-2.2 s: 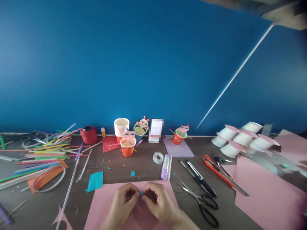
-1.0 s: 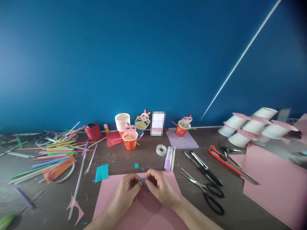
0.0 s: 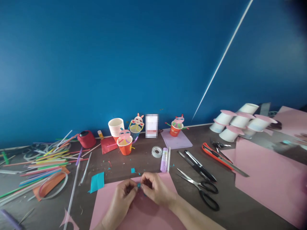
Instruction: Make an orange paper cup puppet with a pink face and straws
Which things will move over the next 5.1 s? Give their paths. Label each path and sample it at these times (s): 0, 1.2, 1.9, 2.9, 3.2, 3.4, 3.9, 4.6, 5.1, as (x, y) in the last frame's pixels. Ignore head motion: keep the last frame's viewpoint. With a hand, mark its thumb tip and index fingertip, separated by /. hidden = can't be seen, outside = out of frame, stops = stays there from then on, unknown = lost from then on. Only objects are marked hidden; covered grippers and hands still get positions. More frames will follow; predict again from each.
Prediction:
purple and white glue stick: (164, 158) (164, 158) (164, 158) (164, 158) (164, 158) (164, 158) (164, 156) (161, 158) (135, 216)
purple glue stick cap: (163, 168) (163, 168) (163, 168) (163, 168) (163, 168) (163, 168) (163, 163) (162, 171) (129, 194)
small teal paper circle: (139, 185) (141, 185) (146, 177) (145, 178) (144, 178) (143, 178) (141, 176) (140, 176) (129, 172)
right hand: (143, 185)/(144, 189) (144, 185)/(145, 187) (147, 177)/(150, 181) (147, 178)/(148, 182) (147, 178)/(148, 182) (147, 178)/(147, 181) (162, 162)/(166, 151) (161, 161)/(161, 153) (133, 217)/(128, 207)

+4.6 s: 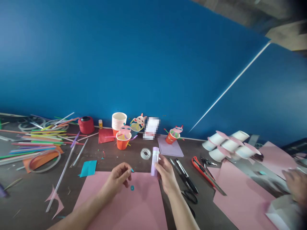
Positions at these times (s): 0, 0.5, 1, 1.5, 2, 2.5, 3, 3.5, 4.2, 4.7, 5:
purple and white glue stick: (155, 159) (122, 205) (148, 206) (147, 174) (147, 171) (145, 171) stops
purple glue stick cap: (153, 171) (120, 185) (118, 187) (117, 198) (120, 196) (122, 194) (121, 193) (121, 192) (120, 194) hidden hidden
small teal paper circle: (132, 171) (124, 165) (126, 162) (132, 175) (133, 175) (133, 176) (132, 176) (133, 175) (134, 175) (137, 170) (135, 172)
left hand: (132, 169)/(131, 172) (124, 164)/(122, 169) (126, 163)/(124, 169) (131, 173)/(130, 180) (132, 173)/(131, 178) (133, 171)/(129, 177) (133, 173)/(128, 175) (133, 173)/(128, 175) (133, 176)/(129, 175) (133, 178)/(133, 176) (132, 178)/(134, 174)
right hand: (154, 162)/(155, 155) (121, 205)/(117, 196) (136, 196)/(133, 187) (141, 175)/(141, 171) (144, 172)/(143, 166) (143, 171)/(141, 166) (143, 172)/(140, 169) (142, 170)/(140, 169) (142, 170)/(138, 171) (144, 166)/(141, 173) (143, 167)/(140, 175)

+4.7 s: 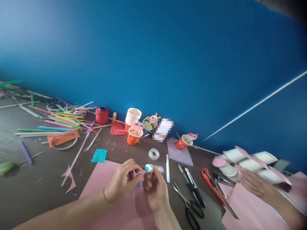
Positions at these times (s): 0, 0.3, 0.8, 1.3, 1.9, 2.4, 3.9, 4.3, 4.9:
purple and white glue stick: (154, 169) (154, 170) (153, 171) (153, 170) (146, 184) (139, 186) (156, 172) stops
purple glue stick cap: hidden hidden hidden hidden (127, 174) (128, 175) (150, 179) stops
small teal paper circle: (147, 168) (145, 170) (143, 170) (143, 171) (133, 156) (134, 157) (140, 167) (143, 164) (141, 163)
left hand: (142, 174)/(142, 173) (141, 175)/(143, 171) (139, 173)/(142, 175) (141, 170)/(141, 175) (133, 157)/(132, 160) (135, 159)/(133, 163) (138, 167)/(141, 169) (138, 163)/(137, 164) (141, 162)/(139, 167)
right hand: (155, 166)/(150, 171) (154, 167)/(149, 173) (153, 167)/(149, 175) (152, 166)/(149, 174) (139, 185)/(141, 176) (132, 184)/(130, 178) (145, 166)/(141, 168) (145, 163)/(146, 165) (143, 162)/(144, 164)

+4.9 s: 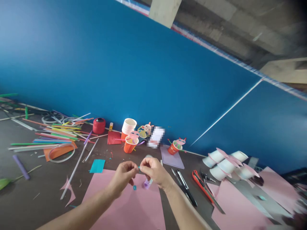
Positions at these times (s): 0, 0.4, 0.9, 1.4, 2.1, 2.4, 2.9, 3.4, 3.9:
small teal paper circle: (139, 168) (147, 143) (145, 142) (144, 141) (144, 142) (144, 142) (144, 141) hidden hidden
left hand: (139, 168)/(138, 172) (139, 152)/(139, 149) (141, 146)/(141, 140) (143, 145)/(143, 145) stops
right hand: (141, 167)/(142, 169) (147, 142)/(147, 144) (146, 142)/(145, 143) (146, 141)/(145, 142) (146, 141)/(145, 142) (146, 141)/(145, 142) (146, 142)/(145, 141) stops

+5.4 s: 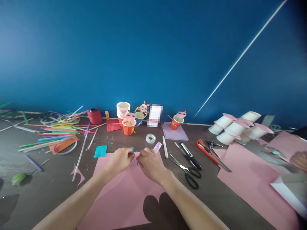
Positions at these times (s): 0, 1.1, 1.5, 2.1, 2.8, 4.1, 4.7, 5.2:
purple and white glue stick: (157, 148) (157, 148) (155, 152) (138, 161) (148, 155) (146, 156) (145, 155) (142, 158)
purple glue stick cap: hidden hidden (150, 158) (129, 159) (130, 168) stops
small teal paper circle: (138, 163) (136, 154) (132, 148) (129, 147) (136, 154) (137, 156) (136, 155) hidden
left hand: (132, 154)/(134, 158) (137, 154)/(137, 157) (132, 149)/(132, 152) (130, 148)/(130, 151) (134, 152)/(135, 158) (135, 156)/(134, 161) (136, 157)/(137, 162) (136, 155)/(138, 157)
right hand: (141, 161)/(137, 162) (142, 156)/(140, 156) (161, 150)/(154, 145) (134, 164)/(134, 159) (145, 157)/(146, 152) (143, 157)/(143, 154) (142, 158)/(141, 154) (140, 159)/(139, 156)

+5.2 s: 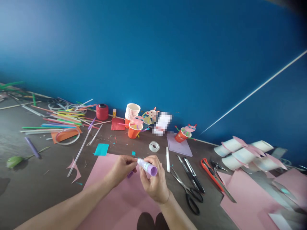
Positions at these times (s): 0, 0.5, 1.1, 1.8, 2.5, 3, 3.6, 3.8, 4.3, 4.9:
purple and white glue stick: (147, 167) (146, 175) (137, 176) (165, 158) stops
purple glue stick cap: (130, 174) (128, 171) (127, 168) (159, 168) hidden hidden hidden hidden hidden hidden
small teal paper circle: hidden hidden (133, 153) (133, 153) (137, 162) (135, 162) (136, 157) (135, 155) (125, 142) (123, 123)
right hand: (144, 168)/(144, 164) (142, 175)/(142, 167) (134, 179)/(132, 169) (161, 155)/(162, 151) (142, 160)/(137, 159) (141, 161)/(135, 161) (139, 158)/(139, 159) (137, 157)/(137, 159) (135, 146)/(134, 146) (132, 132)/(140, 127)

